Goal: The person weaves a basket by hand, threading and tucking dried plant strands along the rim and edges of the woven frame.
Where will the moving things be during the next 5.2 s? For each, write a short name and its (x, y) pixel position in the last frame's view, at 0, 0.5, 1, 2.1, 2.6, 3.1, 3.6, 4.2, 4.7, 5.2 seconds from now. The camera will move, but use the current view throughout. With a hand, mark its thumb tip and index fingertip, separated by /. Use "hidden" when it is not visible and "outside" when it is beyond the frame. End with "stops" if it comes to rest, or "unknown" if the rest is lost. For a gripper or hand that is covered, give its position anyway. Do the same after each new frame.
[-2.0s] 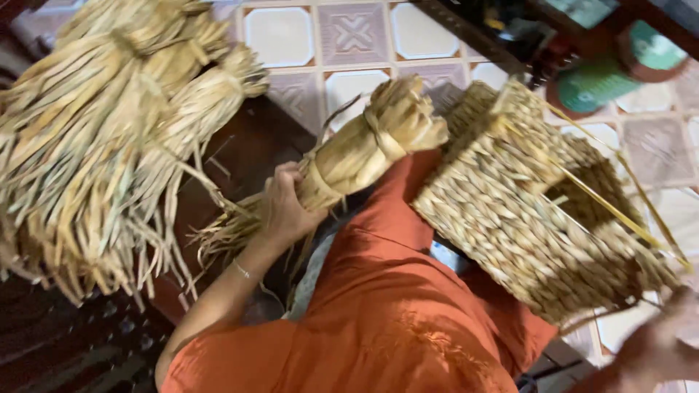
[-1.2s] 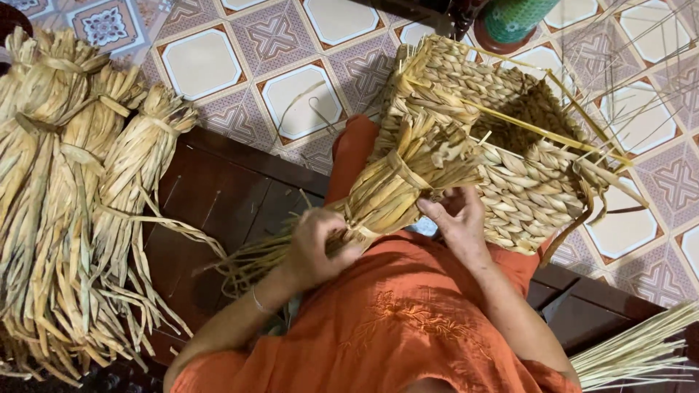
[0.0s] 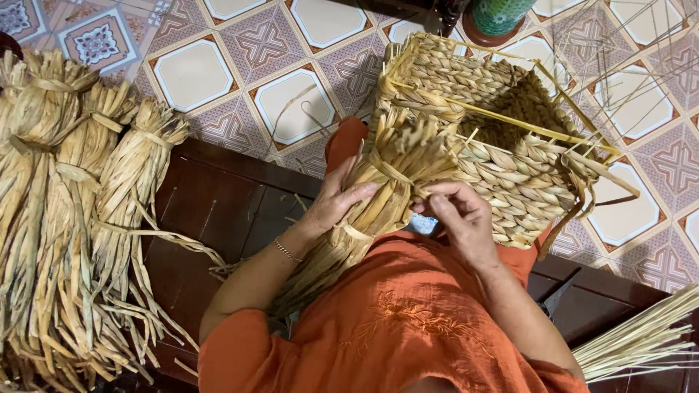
tied bundle of dried plant strands: (358, 224) (352, 224) (352, 223) (359, 224) (357, 224) (348, 233) (342, 185) (389, 174) (400, 174) (400, 178)
left hand: (373, 185)/(375, 155) (354, 173)/(374, 161) (356, 175)/(374, 160) (364, 182)/(371, 160) (364, 181)/(370, 160) (348, 273)/(333, 194) (356, 222)/(333, 157) (397, 224)/(371, 144) (394, 221)/(358, 167) (336, 159)/(339, 154)
right hand: (438, 201)/(430, 192) (408, 191)/(417, 179) (419, 180)/(419, 185) (428, 186)/(436, 198) (429, 223)/(427, 232) (491, 175)/(498, 173) (413, 209)/(421, 187) (398, 193)/(400, 180) (430, 191)/(435, 187) (419, 188)/(435, 188)

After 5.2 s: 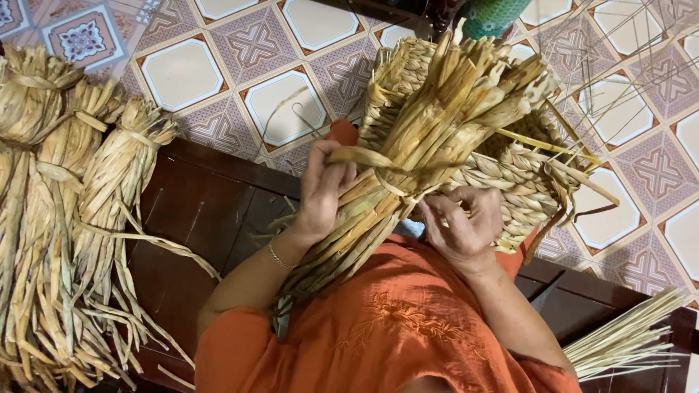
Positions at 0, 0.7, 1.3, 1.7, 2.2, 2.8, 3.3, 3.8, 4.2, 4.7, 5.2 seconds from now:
tied bundle of dried plant strands: (402, 183) (401, 183) (402, 183) (400, 184) (398, 183) (399, 186) (396, 189) (394, 187) (391, 186) (381, 189) (342, 185)
left hand: (339, 164)/(342, 159) (395, 205)/(392, 198) (399, 210)/(396, 197) (397, 211)/(396, 202) (397, 214)/(399, 209) (389, 202)/(394, 188) (388, 197)/(381, 189) (376, 184)/(372, 187) (393, 222)/(358, 149) (403, 207)/(363, 139) (352, 187)/(326, 117)
right hand: (420, 194)/(437, 194) (423, 196)/(430, 193) (420, 190)/(432, 192) (414, 200)/(435, 181) (457, 180)/(454, 187) (456, 199)/(444, 210) (410, 200)/(419, 200) (420, 201)/(429, 208) (415, 204)/(436, 200) (396, 222)/(409, 210) (421, 211)/(418, 212)

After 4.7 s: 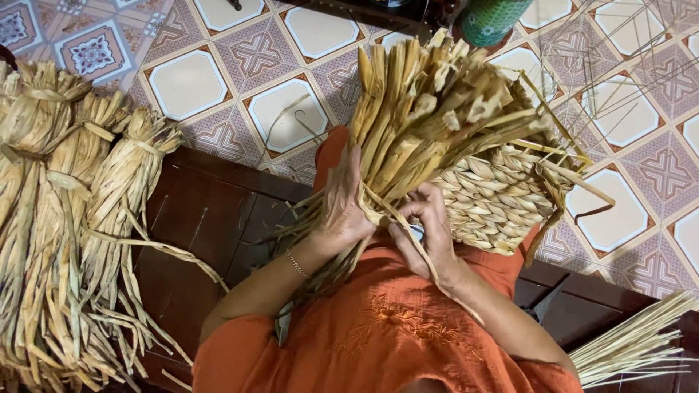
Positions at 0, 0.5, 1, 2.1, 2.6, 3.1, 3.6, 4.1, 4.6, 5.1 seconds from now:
tied bundle of dried plant strands: (377, 191) (338, 189) (203, 220) (180, 257) (226, 238) stops
rectangular woven basket with yellow rim: (470, 153) (470, 153) (431, 156) (425, 154) (463, 148) (463, 148) (463, 148) (461, 145) (464, 147) (455, 148)
single dried plant strand: hidden hidden hidden hidden (418, 227) (501, 241) (503, 246) (533, 183) (526, 183) (515, 183)
left hand: (398, 208)/(355, 143) (347, 190)/(318, 123) (212, 234)/(174, 170) (221, 181)/(233, 176) (361, 218)/(362, 206) (457, 229)/(464, 229) (502, 235)/(495, 234) (505, 172)/(510, 164) (503, 187)/(499, 184) (503, 189)/(498, 189)
right hand: (390, 223)/(402, 212) (416, 212)/(412, 213) (410, 196)/(407, 194) (404, 198)/(402, 193) (472, 248)/(467, 238) (550, 258)/(561, 254) (515, 251)/(506, 262) (585, 226)/(585, 231) (540, 191)/(548, 191) (516, 188)/(533, 190)

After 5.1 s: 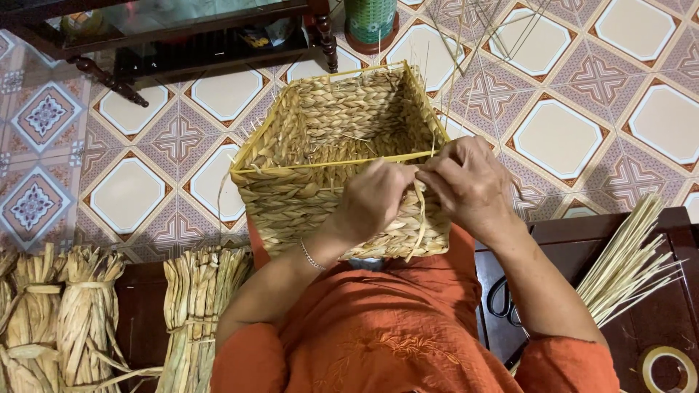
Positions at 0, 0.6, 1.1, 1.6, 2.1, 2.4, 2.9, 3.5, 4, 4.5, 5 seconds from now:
single dried plant strand: (417, 171) (445, 165) (439, 173) (447, 165) (441, 172) (464, 171) (462, 170) (465, 183) (436, 169) (440, 185) (442, 190)
left hand: (410, 181)/(403, 184) (418, 154)/(421, 140) (405, 177)/(434, 153) (435, 175)/(440, 142) (421, 167)/(417, 169) (429, 154)/(430, 148) (422, 152)/(417, 152) (417, 154)/(414, 154) (420, 162)/(422, 158) (412, 136)/(423, 140) (428, 165)/(432, 164)
right hand: (420, 175)/(435, 172) (421, 198)/(448, 182) (447, 191)/(453, 170) (465, 150)/(461, 142) (451, 163)/(467, 165) (496, 170)/(494, 167) (551, 180)/(560, 180) (566, 216)/(570, 210) (427, 182)/(430, 170) (438, 178)/(444, 162) (466, 187)/(453, 175)

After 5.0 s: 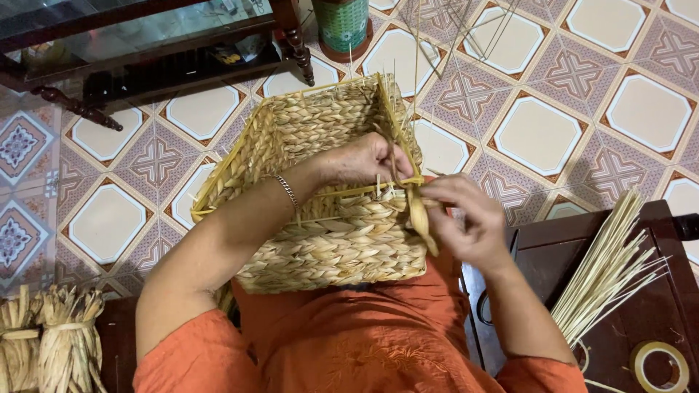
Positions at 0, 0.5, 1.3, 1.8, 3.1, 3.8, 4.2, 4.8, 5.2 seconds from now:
rectangular woven basket with yellow rim: (317, 186) (316, 185) (316, 183) (317, 182) (310, 180) (286, 183) (259, 190) (277, 184) (354, 171)
single dried plant strand: (417, 207) (420, 205) (440, 170) (464, 178) (431, 179) (396, 169) (287, 159) (227, 199) (295, 204)
left hand: (403, 181)/(408, 179) (410, 177)/(396, 178) (407, 203)/(421, 175) (405, 188)/(416, 163) (404, 184)/(405, 188) (360, 164)/(343, 172) (209, 158)/(207, 156) (131, 204)/(128, 193) (226, 192)/(224, 189)
right hand: (440, 204)/(424, 195) (428, 186)/(425, 180) (485, 125)/(477, 128) (565, 129)/(568, 133) (445, 182)/(443, 179) (419, 145)/(407, 161) (377, 141)/(393, 133) (399, 130)/(398, 130) (472, 161)/(476, 159)

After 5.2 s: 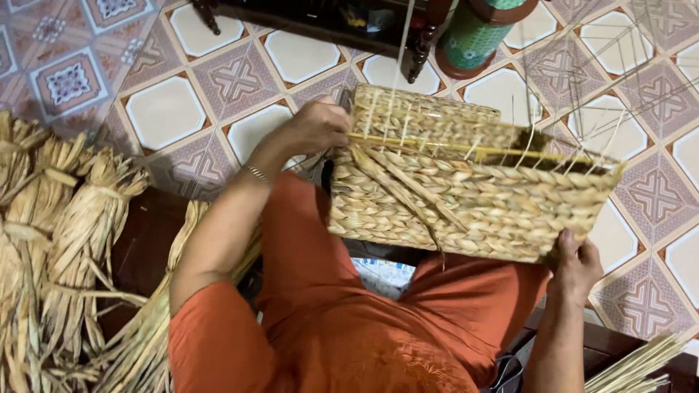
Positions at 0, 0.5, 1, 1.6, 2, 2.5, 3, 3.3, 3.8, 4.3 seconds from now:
rectangular woven basket with yellow rim: (464, 186) (473, 188) stops
single dried plant strand: (402, 186) (409, 185) (399, 163) (401, 162) (395, 158) (391, 156) (399, 160) (401, 161) (403, 161) (409, 161)
left hand: (348, 142)/(348, 138) (363, 140)/(374, 129) (375, 151)/(383, 149) (393, 176)/(387, 165) (380, 159)/(380, 151) (372, 166)/(372, 166) (383, 148)/(383, 146) (386, 136)/(389, 114) (292, 229)/(280, 227) (271, 236)/(270, 236)
right hand: (567, 232)/(568, 233) (509, 190)/(531, 179) (417, 164)/(419, 161) (411, 153)/(415, 161) (406, 158)/(419, 164) (401, 155)/(420, 160) (405, 169)/(421, 173) (421, 168)/(445, 172) (429, 169)/(448, 169) (431, 174)/(447, 173)

